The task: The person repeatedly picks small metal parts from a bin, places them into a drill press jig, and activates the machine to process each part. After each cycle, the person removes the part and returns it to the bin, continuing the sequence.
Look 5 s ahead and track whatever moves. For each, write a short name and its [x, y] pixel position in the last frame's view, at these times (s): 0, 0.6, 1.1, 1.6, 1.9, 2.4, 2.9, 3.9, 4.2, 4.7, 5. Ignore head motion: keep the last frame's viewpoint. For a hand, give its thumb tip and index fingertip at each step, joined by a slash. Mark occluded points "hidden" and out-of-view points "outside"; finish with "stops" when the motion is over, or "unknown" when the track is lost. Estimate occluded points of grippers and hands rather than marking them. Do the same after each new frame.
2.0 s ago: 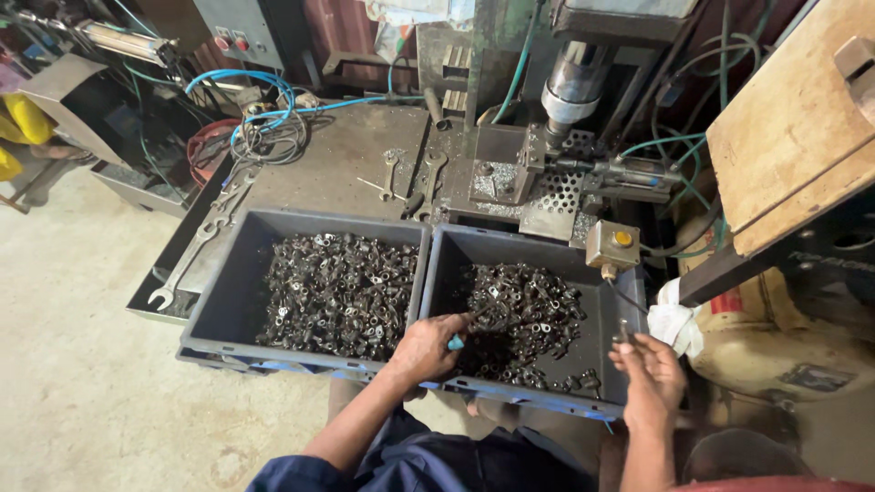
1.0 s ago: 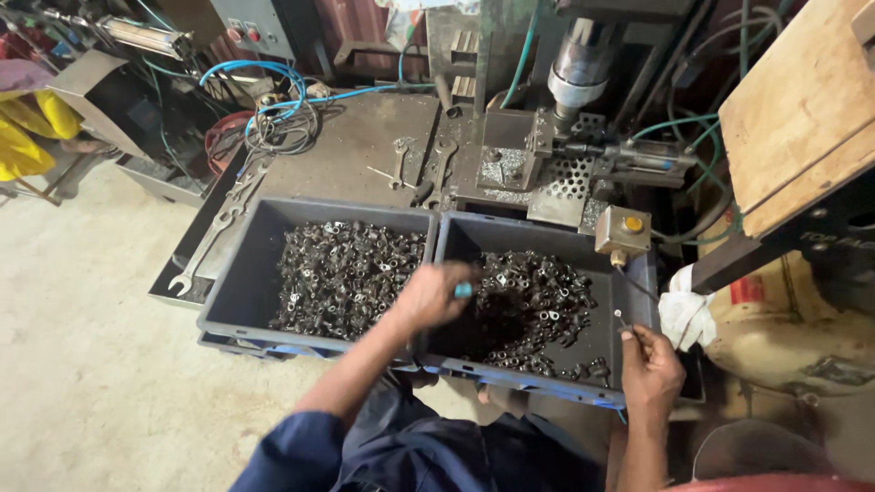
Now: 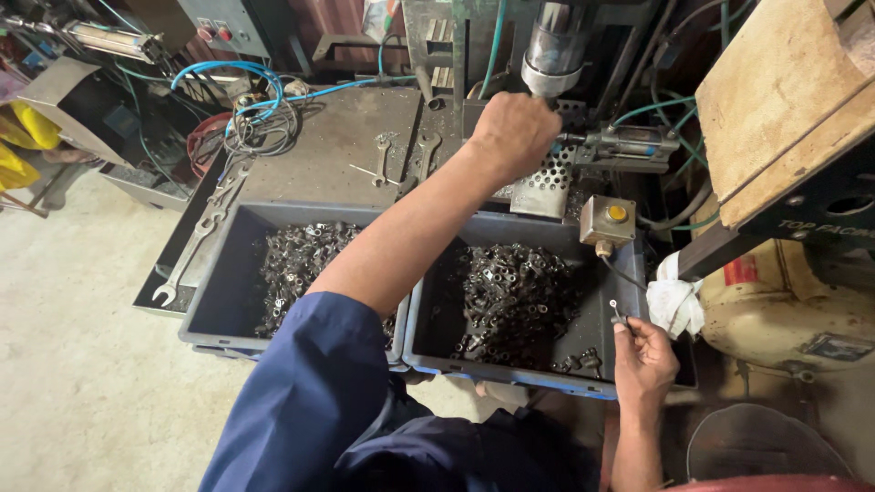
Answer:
teal-handled screwdriver: [556, 138] [559, 139] [510, 150] [361, 248] [367, 248] [369, 249] [363, 251] [448, 275] [470, 310] [410, 261] [455, 284]
small dark metal rocker part: [618, 313] [617, 313] [600, 296] [551, 156] [543, 142] [544, 135] stops
small dark metal rocker part: hidden hidden hidden hidden hidden hidden hidden [463, 300] [475, 326] [553, 308] [591, 303]
left hand: [533, 135]/[531, 139] [535, 135]/[533, 141] [509, 166]/[510, 156] [355, 278]/[362, 267] [369, 281]/[369, 272] [375, 288]/[374, 276] [370, 280]/[369, 270] [443, 329]/[455, 298] [449, 354]/[469, 326] [411, 292]/[418, 266] [441, 331]/[458, 296]
right hand: [620, 326]/[630, 319] [621, 328]/[629, 320] [615, 303]/[620, 297] [565, 149]/[566, 149] [562, 129]/[565, 129] [566, 176]/[577, 157] [598, 222]/[612, 208] [476, 306]/[460, 292] [481, 324]/[473, 317] [560, 312]/[560, 303] [598, 311]/[604, 303]

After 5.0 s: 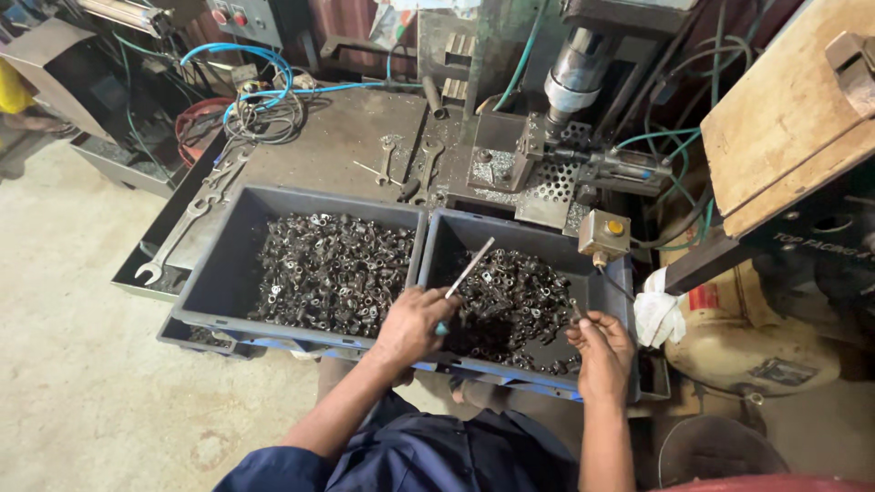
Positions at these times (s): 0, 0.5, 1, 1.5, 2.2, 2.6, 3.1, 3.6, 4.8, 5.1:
teal-handled screwdriver: [455, 286] [459, 306] [451, 285] [450, 286] [539, 163] [554, 161] [452, 206] [357, 245] stops
small dark metal rocker part: [578, 314] [649, 326] [626, 317] [548, 304] [625, 325] [622, 325] [613, 313] [554, 178] [556, 153] [556, 153]
left hand: [439, 331]/[458, 298] [444, 348]/[462, 313] [446, 324]/[453, 289] [436, 316]/[447, 281] [518, 167]/[520, 160] [531, 158]/[530, 157] [451, 216]/[454, 202] [352, 274]/[353, 268] stops
right hand: [585, 323]/[591, 315] [643, 337]/[652, 330] [626, 332]/[636, 324] [561, 302]/[561, 293] [619, 341]/[629, 335] [617, 342]/[627, 335] [621, 326]/[628, 317] [563, 175]/[566, 175] [582, 238]/[599, 223] [547, 244]/[578, 220]

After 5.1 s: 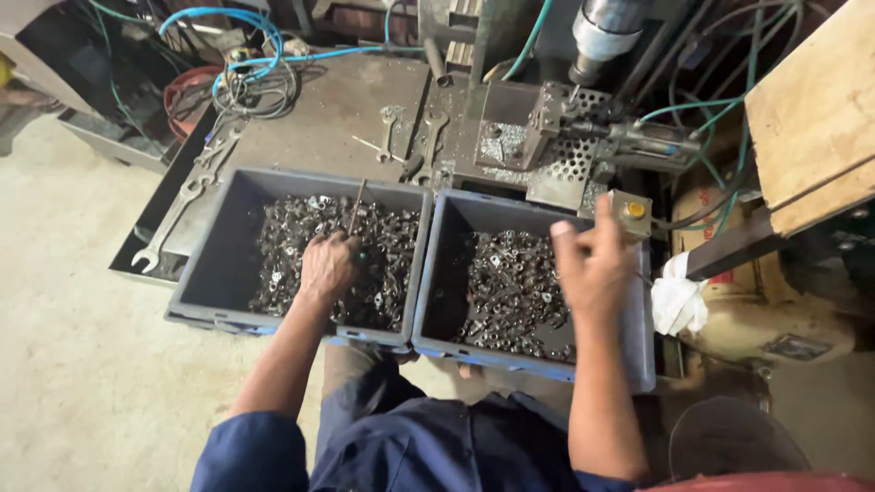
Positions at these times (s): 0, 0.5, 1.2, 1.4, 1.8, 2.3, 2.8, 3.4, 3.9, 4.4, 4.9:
teal-handled screwdriver: [354, 221] [346, 220] [333, 274] [391, 288] [447, 262] [467, 288] [461, 283] [459, 285] [536, 134] [571, 138] [495, 152]
small dark metal rocker part: hidden hidden [375, 266] [425, 279] [489, 274] [601, 302] [593, 213] [645, 291] [632, 305] [632, 305] [644, 301]
left hand: [349, 253]/[352, 248] [355, 252]/[352, 243] [364, 265]/[369, 264] [407, 273]/[408, 270] [459, 286]/[462, 283] [456, 322]/[468, 301] [454, 314]/[468, 289] [457, 300]/[465, 273] [514, 154]/[518, 136] [550, 126]/[547, 132] [489, 171]/[492, 161]
right hand: [562, 226]/[596, 200] [484, 311]/[485, 288] [473, 269]/[471, 239] [434, 290]/[434, 249] [493, 278]/[492, 254] [594, 310]/[604, 290] [589, 224]/[597, 213] [647, 300]/[654, 292] [629, 316]/[638, 309] [628, 318]/[637, 309] [643, 314]/[652, 305]

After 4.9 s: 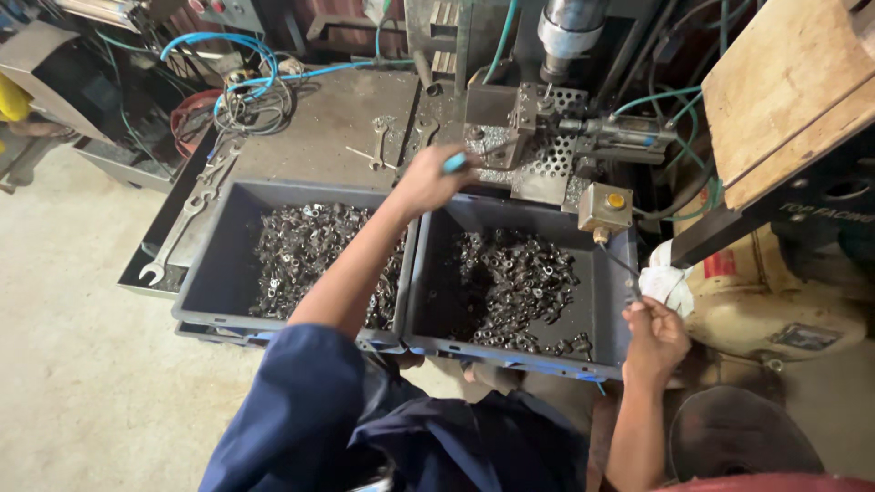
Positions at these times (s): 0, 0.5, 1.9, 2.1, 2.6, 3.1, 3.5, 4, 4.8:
teal-handled screwdriver: [479, 154] [353, 233] [357, 240] [356, 243] [340, 229] [471, 294] [459, 288] [458, 287] [445, 267]
small dark metal rocker part: [634, 292] [551, 164] [549, 123] stops
small dark metal rocker part: hidden hidden hidden hidden hidden [479, 301] [547, 302] [645, 300] [646, 299]
left hand: [474, 172]/[476, 163] [352, 257]/[353, 255] [361, 271]/[364, 264] [361, 268]/[364, 262] [354, 261]/[356, 253] [456, 336]/[477, 304] [447, 337]/[464, 299] [444, 331]/[461, 300] [445, 297]/[452, 275]
right hand: [637, 307]/[646, 298] [569, 165]/[570, 160] [586, 238]/[626, 204] [566, 293]/[605, 266] [524, 314]/[534, 289] [490, 297]/[475, 282] [556, 299]/[555, 287] [641, 308]/[653, 297] [648, 312]/[658, 305]

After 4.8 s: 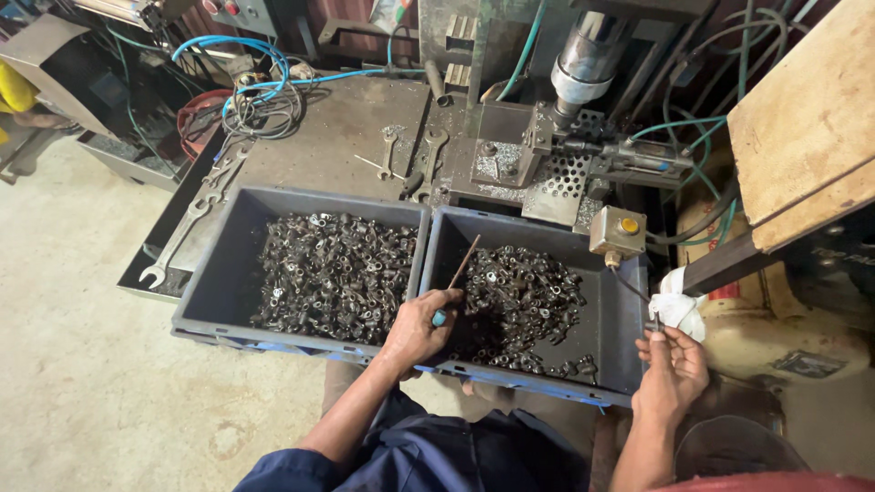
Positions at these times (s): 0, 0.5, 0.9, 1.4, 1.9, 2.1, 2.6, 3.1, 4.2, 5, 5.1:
teal-handled screwdriver: [453, 283] [454, 283] [460, 253] [549, 150] [571, 149] [569, 147] [402, 247] [360, 290] [365, 295] [360, 288] [358, 287]
small dark metal rocker part: [654, 323] [653, 325] [654, 327] [653, 326] [647, 324] [646, 322] [624, 300] [562, 160] [566, 145] stops
left hand: [451, 313]/[459, 291] [450, 311]/[457, 283] [460, 267]/[463, 249] [523, 143]/[517, 146] [547, 146]/[542, 149] [545, 150]/[542, 149] [396, 266]/[401, 244] [356, 293]/[365, 288] [359, 304]/[372, 291] [357, 291]/[362, 290] [354, 292]/[358, 292]
right hand: [656, 336]/[666, 330] [652, 337]/[664, 331] [654, 337]/[666, 332] [650, 337]/[660, 332] [644, 339]/[655, 332] [644, 338]/[654, 332] [632, 313]/[638, 302] [575, 158]/[578, 158] [585, 192]/[594, 177] [572, 272]/[610, 240] [600, 255]/[641, 224]

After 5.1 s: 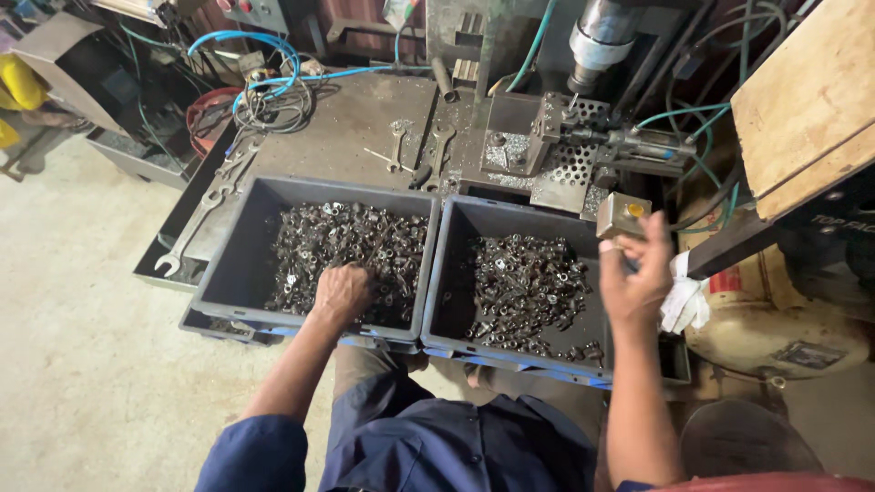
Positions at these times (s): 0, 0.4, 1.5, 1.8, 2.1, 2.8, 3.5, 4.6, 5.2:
teal-handled screwdriver: [366, 279] [366, 287] [452, 318] [455, 316] [465, 277] [463, 275] [475, 247] [576, 141] [370, 237]
small dark metal rocker part: hidden hidden [479, 322] [489, 320] [564, 309] [655, 314] [652, 306] [636, 308] [609, 270]
left hand: [363, 284]/[366, 284] [364, 292]/[360, 297] [465, 302]/[468, 311] [480, 305]/[479, 320] [479, 303]/[477, 305] [462, 300]/[470, 289] [473, 261]/[473, 240] [552, 136]/[548, 141] [365, 249]/[368, 236]
right hand: [606, 242]/[645, 211] [632, 310]/[636, 300] [482, 330]/[488, 302] [491, 327]/[492, 305] [581, 310]/[579, 296] [650, 325]/[663, 315] [654, 318]/[663, 313] [638, 322]/[647, 314] [620, 283]/[621, 270]

